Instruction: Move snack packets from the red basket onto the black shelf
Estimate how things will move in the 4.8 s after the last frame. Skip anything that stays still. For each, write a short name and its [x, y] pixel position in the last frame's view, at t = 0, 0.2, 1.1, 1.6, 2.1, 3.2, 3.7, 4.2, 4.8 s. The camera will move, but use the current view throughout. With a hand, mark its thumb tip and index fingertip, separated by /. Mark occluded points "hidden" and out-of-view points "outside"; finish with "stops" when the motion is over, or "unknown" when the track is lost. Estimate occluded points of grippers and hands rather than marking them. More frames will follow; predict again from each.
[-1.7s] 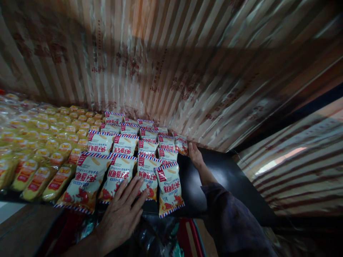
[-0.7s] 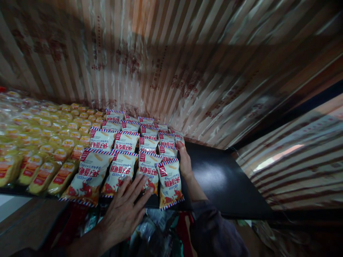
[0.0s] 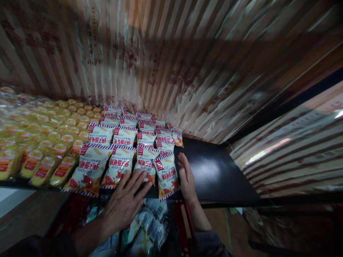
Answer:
red plastic shopping basket: [123, 230] [123, 230] [123, 230] [123, 230] [123, 230] [123, 230] hidden hidden [140, 237]
white and orange snack packet with striped edges: hidden hidden hidden hidden hidden [154, 203] [154, 203] [158, 207] [165, 207]
left hand: [145, 200]/[153, 184] [146, 204]/[154, 188] [165, 194]/[172, 177] [165, 186]/[171, 171] [166, 186]/[173, 170] outside unknown
right hand: [182, 166]/[182, 154] [177, 176]/[180, 161] [179, 157]/[177, 149] [172, 150]/[171, 143] [174, 143]/[171, 138] [165, 215]/[160, 213] [159, 224]/[153, 215] [168, 233]/[161, 230] [177, 237]/[174, 244]

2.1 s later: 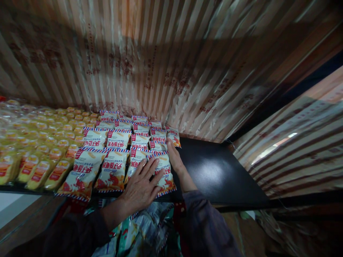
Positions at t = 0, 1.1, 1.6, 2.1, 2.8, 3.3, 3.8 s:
red plastic shopping basket: [128, 232] [128, 232] hidden hidden [137, 244] [167, 255] hidden
white and orange snack packet with striped edges: hidden [152, 207] [152, 207] [156, 211] [164, 211] [186, 221] [190, 213]
left hand: [160, 187]/[165, 170] outside unknown
right hand: [168, 143]/[166, 138] [161, 219]/[157, 217] [155, 229]/[149, 219] [164, 238]/[157, 235] [175, 244]/[172, 251] [198, 252]/[194, 256] [201, 238]/[198, 243]

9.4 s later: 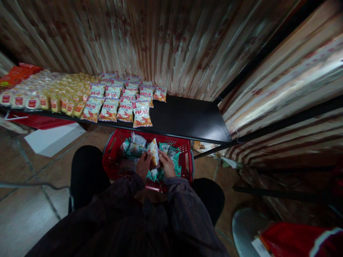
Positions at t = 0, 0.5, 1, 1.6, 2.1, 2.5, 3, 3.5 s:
white and orange snack packet with striped edges: [154, 153] [153, 151] [153, 152] [150, 152] [148, 155] [147, 155] [149, 158] [153, 159]
left hand: [151, 153]/[153, 154] [155, 155]/[154, 151] [151, 152]/[153, 152] [143, 142]/[145, 146] [140, 142]/[143, 147] [140, 144]/[144, 147] [146, 147]/[149, 149] [145, 148]/[146, 150]
right hand: [160, 154]/[157, 151] [156, 156]/[158, 149] [154, 157]/[155, 151] [151, 159]/[152, 153] [151, 162]/[149, 158] [153, 161]/[150, 156] [154, 162]/[154, 159] [163, 158]/[159, 152]

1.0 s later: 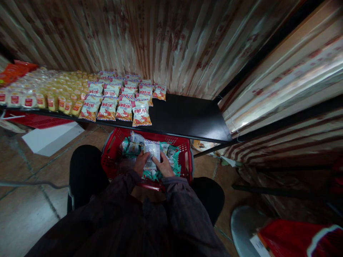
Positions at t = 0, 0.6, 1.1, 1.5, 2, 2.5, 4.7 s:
white and orange snack packet with striped edges: [152, 151] [150, 151] [147, 154] [146, 155] [148, 157] [153, 159] [167, 155]
left hand: [150, 152]/[152, 151] [143, 141]/[145, 145] [139, 141]/[143, 147] [140, 143]/[143, 147] [145, 146]/[149, 148] [144, 148]/[145, 150] [165, 149]/[165, 151]
right hand: [153, 157]/[155, 150] [151, 159]/[152, 152] [150, 162]/[148, 158] [152, 160]/[150, 156] [154, 161]/[153, 158] [163, 158]/[159, 151] [175, 152]/[170, 151]

